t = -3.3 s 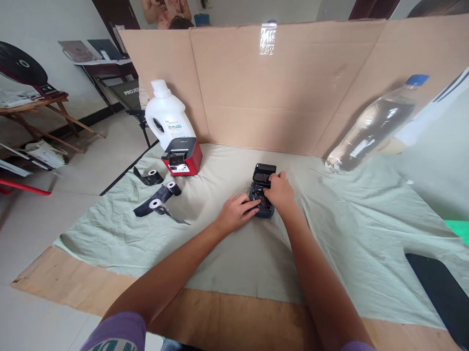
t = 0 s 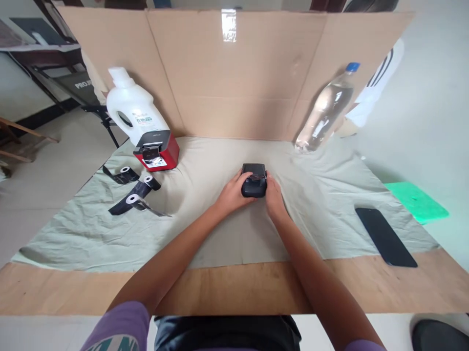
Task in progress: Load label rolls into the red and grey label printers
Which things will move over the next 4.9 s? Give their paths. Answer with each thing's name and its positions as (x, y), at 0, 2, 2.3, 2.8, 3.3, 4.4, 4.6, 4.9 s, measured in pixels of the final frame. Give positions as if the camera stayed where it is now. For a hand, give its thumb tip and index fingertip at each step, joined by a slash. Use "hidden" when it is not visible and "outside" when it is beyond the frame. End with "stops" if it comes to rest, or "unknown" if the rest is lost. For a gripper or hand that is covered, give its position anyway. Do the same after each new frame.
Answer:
dark grey label printer: (254, 181) hidden (318, 165) stops
red and black label printer: (157, 151) (164, 150) (211, 162) (240, 176) stops
black label roll: (150, 153) (159, 156) (210, 169) (240, 188) stops
left hand: (254, 200)/(252, 173) (141, 151)/(149, 156) (192, 160)/(198, 162) (228, 187)/(223, 172) (230, 191)/(222, 173) (227, 197)/(222, 187) stops
right hand: (269, 174)/(260, 171) (166, 164)/(174, 146) (213, 178)/(218, 160) (240, 196)/(251, 174) (243, 198)/(253, 175) (244, 198)/(255, 170) (243, 198)/(254, 170) (239, 199)/(254, 172)

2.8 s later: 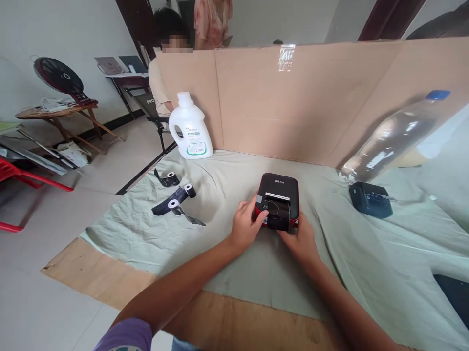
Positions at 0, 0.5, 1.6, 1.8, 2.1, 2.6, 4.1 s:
left hand: (264, 211)/(260, 193) (267, 216)/(259, 195) (263, 223)/(256, 208) (261, 222)/(255, 208) (261, 223)/(254, 208) (257, 217)/(252, 207) (252, 205)/(256, 207)
right hand: (276, 224)/(290, 200) (277, 226)/(292, 202) (280, 227)/(297, 199) (278, 226)/(296, 198) (274, 227)/(294, 200) (274, 225)/(294, 200) (276, 226)/(299, 196)

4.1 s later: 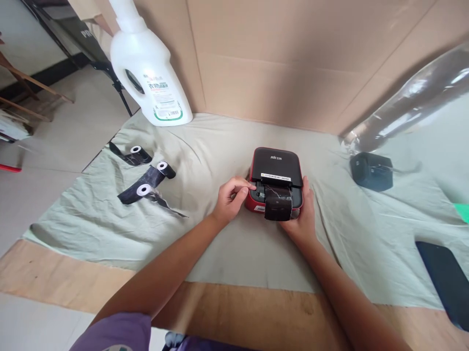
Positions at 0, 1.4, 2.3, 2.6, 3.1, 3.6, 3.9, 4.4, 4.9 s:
red and black label printer: (275, 181) (268, 182) (269, 176) (269, 178) (273, 179) (284, 194) (284, 194) (284, 194) (279, 183)
black label roll: (278, 204) (301, 165) (178, 139) stops
black label roll: (146, 192) (146, 192) (146, 192) (146, 192) (148, 177) (255, 166) (257, 166) (269, 170) (280, 176)
left hand: (247, 189)/(251, 189) (246, 188)/(251, 179) (254, 186)/(262, 178) (265, 203)/(264, 181) (265, 203)/(263, 181) (204, 157)/(225, 159) (237, 103)/(274, 120) (268, 133)/(278, 134) (252, 126)/(266, 135)
right hand: (275, 208)/(306, 175) (290, 162)/(281, 154) (178, 145)/(178, 134) (146, 150)/(147, 151) (140, 179)/(147, 173) (259, 161)/(255, 149) (267, 166)/(261, 151) (277, 155)/(264, 143) (283, 179)/(273, 171)

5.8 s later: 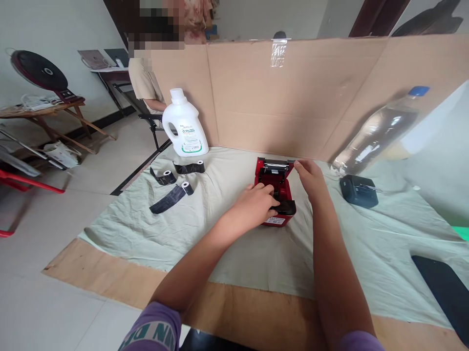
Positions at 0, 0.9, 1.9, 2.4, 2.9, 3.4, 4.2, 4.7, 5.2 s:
red and black label printer: (276, 194) (273, 198) (273, 198) (275, 200) (274, 199) (274, 197) (266, 194) (198, 156) (194, 162)
black label roll: (199, 167) (199, 167) (199, 167) (199, 167) (199, 167) (171, 174) (165, 184) stops
left hand: (276, 210)/(279, 207) (260, 189)/(259, 178) (259, 192)/(257, 182) (257, 192)/(257, 182) (202, 167)/(199, 163) (173, 176)/(170, 171) (244, 199)/(249, 192) (177, 156)/(181, 164) (171, 161)/(175, 161)
right hand: (296, 163)/(294, 165) (293, 194)/(293, 182) (293, 193)/(287, 180) (291, 195)/(288, 182) (291, 194)/(288, 182) (291, 194)/(288, 182) (259, 214)/(273, 192) unknown

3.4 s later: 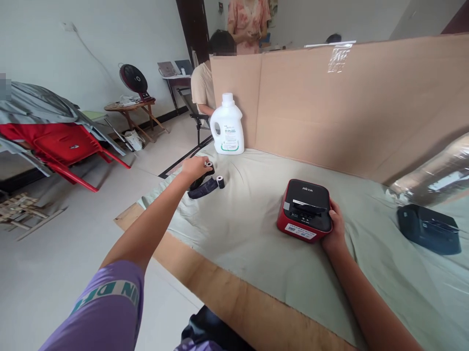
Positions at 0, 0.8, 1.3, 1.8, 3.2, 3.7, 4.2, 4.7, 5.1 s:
dark grey label printer: (429, 229) (429, 229) (429, 229) (429, 229) hidden (299, 212) (295, 213) (294, 221) (295, 224)
red and black label printer: (306, 210) (298, 204) (235, 156) (230, 161) stops
black label roll: (209, 168) (202, 175) stops
left hand: (211, 169)/(209, 165) (275, 203)/(280, 198) (218, 153)/(220, 160) (212, 156)/(215, 157) (265, 260)/(279, 249) (263, 268)/(277, 250) (261, 264)/(274, 253) (283, 211)/(284, 208) (282, 211)/(285, 208)
right hand: (328, 210)/(326, 197) (287, 223)/(306, 204) unknown

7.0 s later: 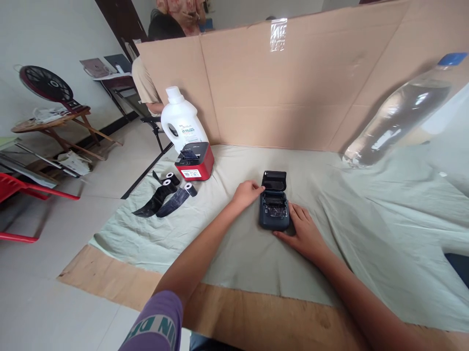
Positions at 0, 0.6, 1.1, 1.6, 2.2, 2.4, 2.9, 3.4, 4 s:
black label roll: (275, 203) (279, 200) (191, 193) (193, 200) stops
black label roll: (168, 186) (168, 186) (168, 186) (170, 185) (153, 176) (200, 179) (272, 190) (272, 199) (272, 201)
left hand: (266, 188)/(260, 195) (277, 203)/(280, 196) (197, 196)/(191, 193) (174, 186)/(174, 183) (161, 175)/(157, 171) (200, 174)/(192, 168) (277, 189)/(274, 182) (280, 234)/(278, 219) (280, 233)/(282, 222)
right hand: (276, 231)/(284, 201) (277, 228)/(286, 200) (275, 228)/(286, 199) (275, 228)/(286, 199) (276, 232)/(286, 199) (280, 228)/(293, 186) (279, 192)/(278, 191) (276, 194)/(269, 194) (276, 197)/(271, 195)

